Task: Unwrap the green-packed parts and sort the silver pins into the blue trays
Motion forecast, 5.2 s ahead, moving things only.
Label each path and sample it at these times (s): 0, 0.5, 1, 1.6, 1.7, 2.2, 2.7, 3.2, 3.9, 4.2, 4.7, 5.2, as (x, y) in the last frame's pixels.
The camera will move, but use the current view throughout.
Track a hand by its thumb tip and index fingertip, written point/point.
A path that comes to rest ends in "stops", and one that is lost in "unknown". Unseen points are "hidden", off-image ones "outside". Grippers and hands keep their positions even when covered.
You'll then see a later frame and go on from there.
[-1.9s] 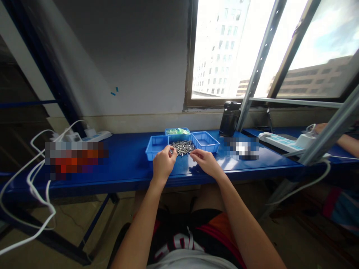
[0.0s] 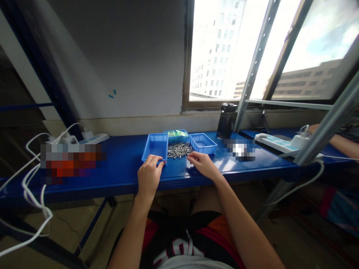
left hand: (164, 162)/(163, 160) (160, 169)/(161, 166) (160, 171)/(160, 170) (157, 166)/(158, 160) (156, 162)/(157, 157) (158, 157)/(160, 151) (178, 164)/(179, 164) (176, 163)/(178, 164) (170, 161)/(169, 156) (172, 161)/(169, 156) (173, 160)/(172, 162) (179, 161)/(179, 164)
right hand: (189, 158)/(188, 161) (190, 158)/(188, 162) (189, 158)/(188, 161) (189, 158)/(188, 162) (190, 158)/(188, 162) (200, 152)/(201, 144) (202, 153)/(201, 152) (202, 153)/(201, 150) (185, 161)/(184, 161) stops

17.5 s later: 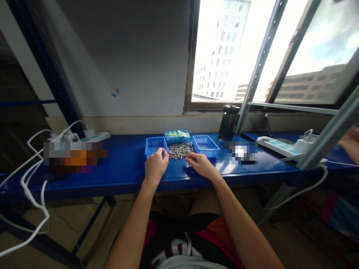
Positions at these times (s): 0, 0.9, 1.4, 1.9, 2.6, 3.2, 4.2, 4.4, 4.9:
left hand: (167, 152)/(165, 152) (177, 163)/(176, 162) (179, 164)/(179, 162) stops

